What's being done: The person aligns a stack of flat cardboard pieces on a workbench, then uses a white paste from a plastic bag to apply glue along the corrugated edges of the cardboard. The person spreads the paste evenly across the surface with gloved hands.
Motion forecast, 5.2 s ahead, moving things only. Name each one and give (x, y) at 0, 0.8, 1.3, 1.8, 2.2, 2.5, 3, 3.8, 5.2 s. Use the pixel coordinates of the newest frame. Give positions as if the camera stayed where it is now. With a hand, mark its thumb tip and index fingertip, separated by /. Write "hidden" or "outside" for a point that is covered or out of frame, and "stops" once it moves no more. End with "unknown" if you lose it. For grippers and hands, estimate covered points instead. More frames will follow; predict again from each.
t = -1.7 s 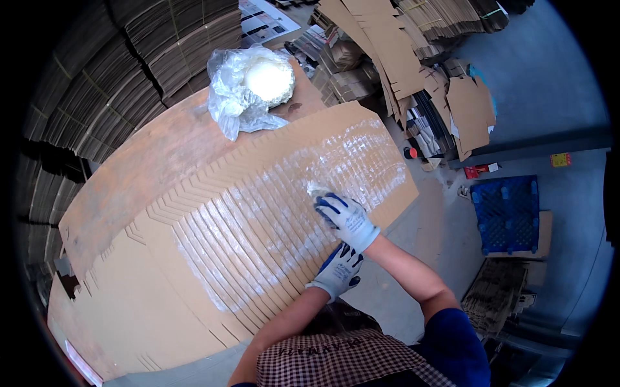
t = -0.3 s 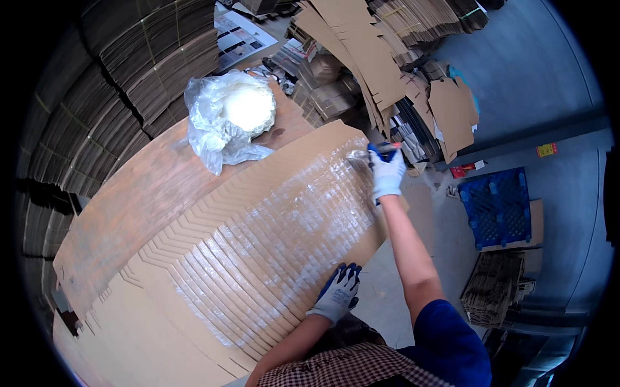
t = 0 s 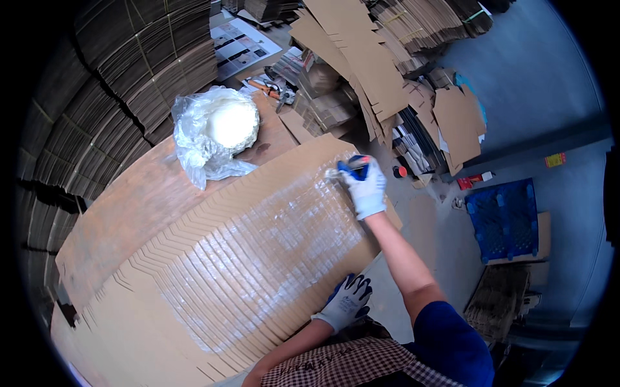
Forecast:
glue brush with red-tipped handle: (349, 168) (360, 164) (350, 176) (329, 194) (340, 160) (338, 156) (376, 212) (410, 201) (379, 229)
left hand: (367, 309)/(366, 290) (377, 286)/(373, 266) (381, 276)/(379, 256) (379, 277)/(379, 257) (380, 277)/(379, 258) (380, 277)/(377, 259) (379, 276)/(378, 258) (399, 275)/(395, 265) (381, 243)/(388, 233)
right hand: (340, 169)/(357, 161) (352, 169)/(361, 159) (343, 181)/(350, 170) (331, 200)/(335, 181) (336, 160)/(346, 153) (331, 156)/(342, 149) (376, 212)/(383, 200) (409, 203)/(416, 195) (376, 240)/(379, 224)

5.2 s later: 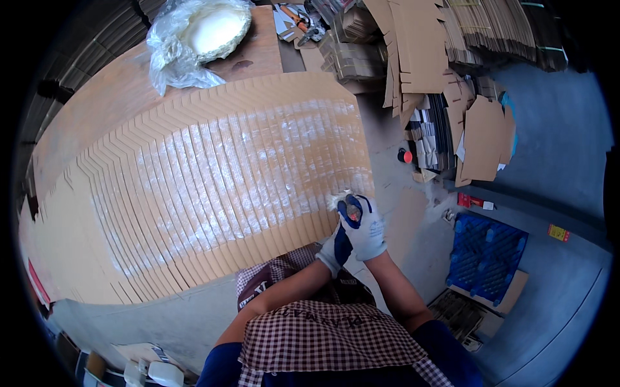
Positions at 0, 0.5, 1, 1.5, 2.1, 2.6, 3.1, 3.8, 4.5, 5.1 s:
glue brush with red-tipped handle: (346, 205) (327, 203) (313, 189) (301, 216) (274, 228) (239, 244) (218, 238) (190, 138) (282, 39) hidden
left hand: (348, 221)/(360, 213) (339, 228)/(349, 219) (327, 223)/(338, 216) (343, 233)/(349, 217) (335, 246)/(342, 230) (257, 295)/(259, 275) (179, 286)/(196, 277) (150, 296)/(161, 283) (174, 325)/(177, 313) (203, 337)/(208, 327)
right hand: (337, 216)/(349, 200) (320, 209)/(331, 193) (310, 197)/(315, 180) (303, 223)/(304, 206) (276, 244)/(272, 224) (255, 258)/(248, 241) (218, 251)/(216, 234) (199, 179)/(184, 162) (292, 34)/(289, 34) (299, 34)/(283, 32)

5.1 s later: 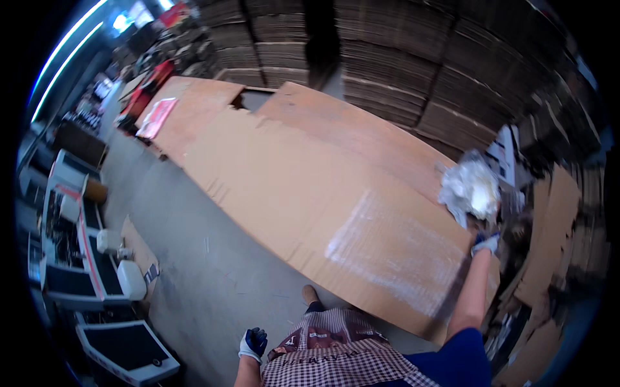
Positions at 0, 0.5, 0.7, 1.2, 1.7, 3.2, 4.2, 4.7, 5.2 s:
flat cardboard box blanks with red printed sheet: (157, 117) (157, 117) (157, 117) (157, 117) (157, 117) (141, 122) (263, 166) (276, 167) (276, 160)
left hand: (249, 328)/(259, 327) (223, 322)/(232, 323) (212, 294)/(218, 292) (185, 291)/(192, 292) (153, 234)/(159, 236) (118, 123)/(126, 116) (242, 131)/(249, 122) (258, 226)/(268, 248) (240, 212)/(254, 224)
right hand: (497, 227)/(490, 218) (363, 195)/(354, 197) (262, 187)/(262, 182) (172, 181)/(181, 170) (153, 153)/(157, 140) (163, 191)/(176, 176) (294, 252)/(295, 253) (267, 248)/(274, 238) (472, 240)/(470, 236)

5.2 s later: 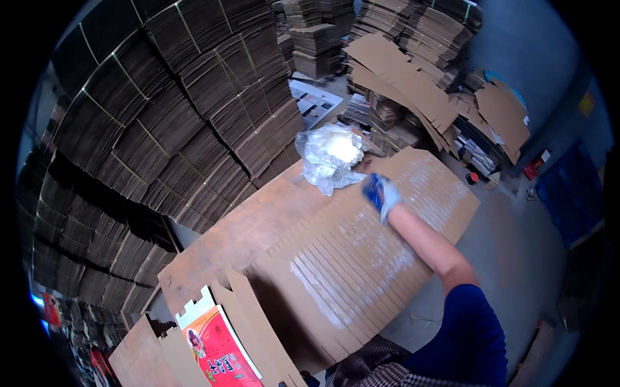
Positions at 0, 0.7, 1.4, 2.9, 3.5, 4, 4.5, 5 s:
glue brush with red-tipped handle: hidden (375, 145) (380, 154) (356, 147) (365, 137) (285, 287) (246, 294) (266, 337)
flat cardboard box blanks with red printed sheet: (232, 343) (221, 347) (224, 344) (225, 342) (229, 347) (234, 352) (219, 367) (217, 370)
left hand: (274, 386)/(290, 378) outside outside outside outside/(286, 377) (310, 376)/(308, 370) (308, 381)/(300, 374) (302, 384)/(301, 378)
right hand: (376, 173)/(372, 173) (370, 140)/(368, 143) (388, 146)/(375, 144) (350, 149)/(355, 140) (360, 137)/(365, 141) (288, 292)/(278, 279) (250, 300)/(244, 286) (266, 346)/(263, 333)

